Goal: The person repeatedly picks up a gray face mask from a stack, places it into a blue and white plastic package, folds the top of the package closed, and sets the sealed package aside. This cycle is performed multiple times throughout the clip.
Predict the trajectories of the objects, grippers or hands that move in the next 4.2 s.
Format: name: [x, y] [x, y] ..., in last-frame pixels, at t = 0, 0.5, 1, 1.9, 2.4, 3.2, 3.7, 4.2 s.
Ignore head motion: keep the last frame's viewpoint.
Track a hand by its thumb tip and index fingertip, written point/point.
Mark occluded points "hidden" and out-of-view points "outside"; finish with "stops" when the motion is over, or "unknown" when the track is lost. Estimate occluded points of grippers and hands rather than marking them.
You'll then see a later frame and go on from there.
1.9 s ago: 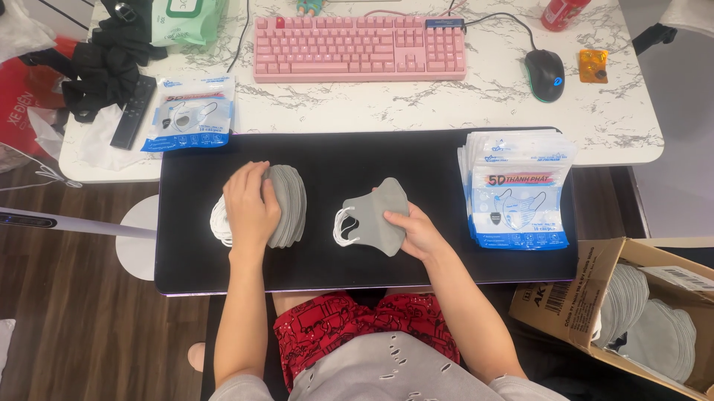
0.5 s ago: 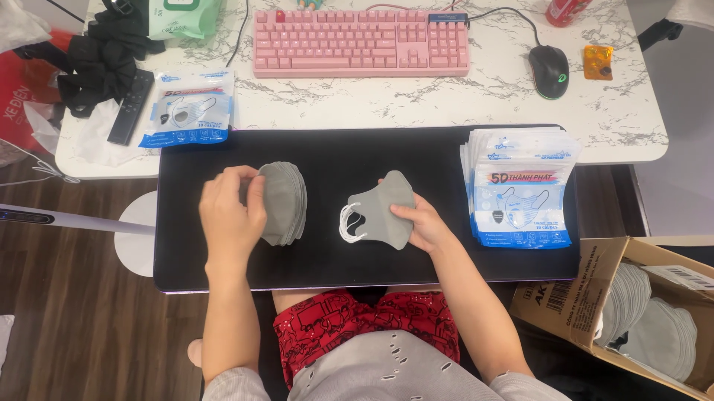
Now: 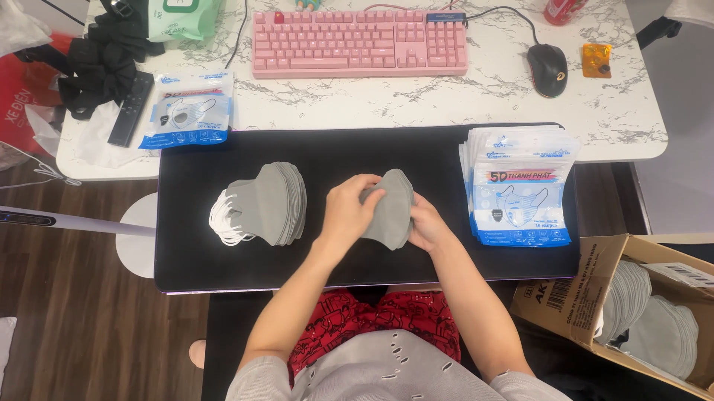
gray face mask: [260, 205] [260, 205] [260, 205] [260, 205] [262, 203] [362, 221] [391, 209] [391, 211]
left hand: [383, 191]/[381, 179] [384, 190]/[380, 180] [408, 191]/[404, 174] [256, 186]/[263, 163] [262, 182]/[261, 168] [346, 198]/[352, 183] [379, 189]/[380, 180] [380, 189]/[382, 180]
right hand: [393, 201]/[387, 191] [388, 205]/[381, 189] [389, 204]/[383, 190] [391, 203]/[384, 189] [390, 203]/[383, 191] [391, 204]/[385, 193] [411, 183]/[388, 182] [391, 205]/[386, 191]

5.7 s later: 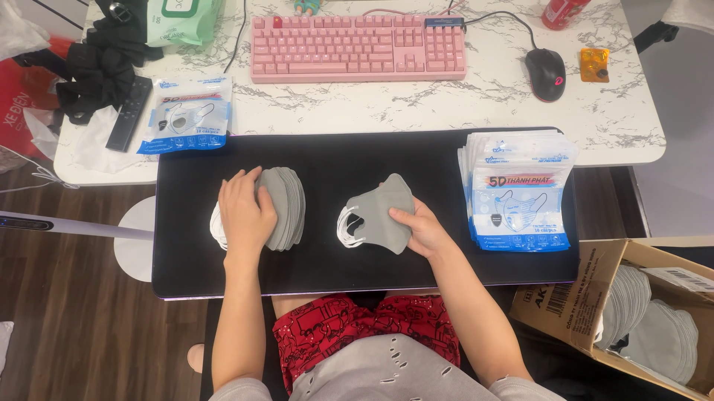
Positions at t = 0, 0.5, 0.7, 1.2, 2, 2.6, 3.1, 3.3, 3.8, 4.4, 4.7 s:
bunch of gray face masks: [382, 215] [382, 216] [381, 217] [381, 216] [391, 215] [374, 210] [377, 210] [381, 225] [387, 224] [397, 222] [403, 219]
blue and white plastic package: [520, 195] [520, 195] [520, 195] [520, 195] [520, 195] [520, 195] [517, 194] [472, 196] [366, 198] [354, 197] [349, 200]
gray face mask: [263, 208] [261, 207] [258, 206] [265, 205] [390, 215] [374, 210] [377, 210] hidden hidden hidden hidden
left hand: [261, 188]/[263, 172] [257, 184]/[254, 183] [252, 178]/[251, 183] [251, 184]/[250, 182] [379, 196]/[376, 189] [456, 193]/[447, 181] [477, 180]/[467, 179] [445, 163]/[448, 149] [401, 192]/[385, 186] [381, 225]/[386, 215] [371, 219]/[373, 216]
right hand: [387, 206]/[383, 193] [386, 207]/[383, 194] [387, 208]/[384, 195] [388, 208]/[384, 196] [415, 184]/[386, 185] [389, 211]/[385, 196] [392, 204]/[389, 187] [390, 205]/[387, 188] [386, 207]/[389, 187] [377, 216]/[379, 215] [401, 217]/[399, 219]

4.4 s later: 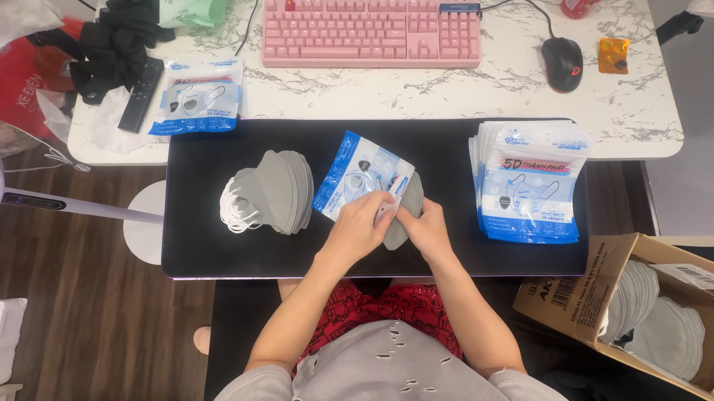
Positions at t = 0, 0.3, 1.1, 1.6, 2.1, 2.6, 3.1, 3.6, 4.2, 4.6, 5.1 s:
blue and white plastic package: [363, 183] [357, 186] [356, 184] [387, 201] [377, 203] [387, 202] [380, 231] [387, 217] [382, 220] [380, 222] [377, 226]
left hand: [389, 212]/[394, 202] [378, 206]/[381, 203] [393, 224]/[395, 193] [406, 252]/[434, 218] [410, 243]/[414, 220] [391, 252]/[395, 235] [351, 228]/[346, 210] [341, 222]/[338, 211] [334, 216]/[336, 222] [339, 217]/[343, 224] [343, 222]/[346, 228]
right hand: [385, 203]/[387, 202] [409, 205]/[407, 206] [394, 218]/[399, 210] [378, 220]/[385, 216] [383, 231]/[384, 216] [393, 225]/[400, 216] [422, 224]/[428, 207] [432, 219]/[434, 213] [429, 220]/[430, 221] [417, 228]/[416, 222] [418, 224]/[417, 228]

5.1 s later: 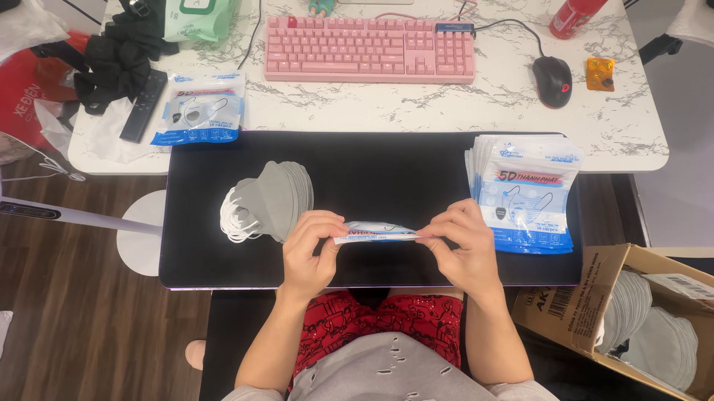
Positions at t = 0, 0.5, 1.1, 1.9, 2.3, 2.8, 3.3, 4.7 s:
blue and white plastic package: [378, 233] [379, 234] [379, 235] [382, 234] [391, 234] [357, 174] [257, 111] [264, 108]
left hand: [344, 230]/[347, 235] [351, 236]/[354, 241] [360, 239]/[363, 245] [375, 243]/[375, 247] [381, 264]/[364, 219] [322, 198]/[317, 184] [255, 148]/[260, 124] [276, 183]/[264, 160]
right hand: [417, 232]/[416, 235] [410, 234]/[409, 239] [401, 236]/[401, 242] [379, 244]/[379, 242] [409, 227]/[407, 235] [435, 208]/[454, 169] [417, 209]/[422, 194] [411, 208]/[418, 181]

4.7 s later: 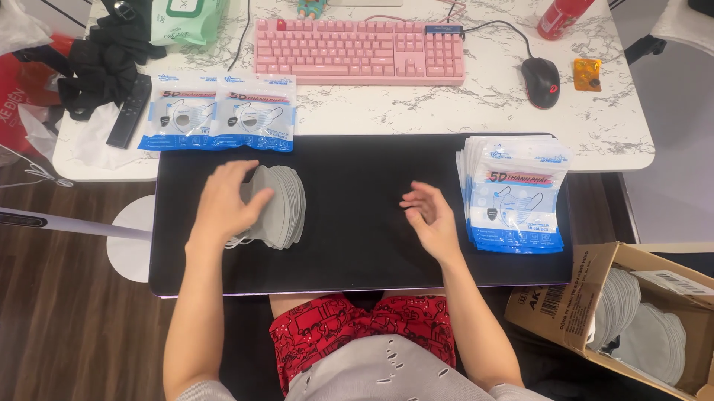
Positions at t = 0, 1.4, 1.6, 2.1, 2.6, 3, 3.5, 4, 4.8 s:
gray face mask: [266, 206] [382, 225] [387, 222] [386, 217] [385, 216] [389, 216] stops
gray face mask: hidden [263, 209] [263, 209] [263, 209] [263, 209] [263, 209] [269, 209] [318, 222] [389, 221]
left hand: [270, 189]/[256, 165] [383, 202]/[382, 191] [388, 200]/[387, 192] [322, 181]/[317, 174] [260, 184]/[263, 175] [261, 183]/[261, 178] [261, 179]/[258, 180] [316, 200]/[314, 191] [389, 198]/[382, 193]
right hand: [406, 211]/[412, 185] [412, 205]/[381, 199] [398, 211]/[384, 184] [391, 212]/[378, 191] [391, 208]/[377, 187] [394, 205]/[378, 187] [390, 209]/[378, 192] [395, 203]/[380, 194] [392, 214]/[382, 204]

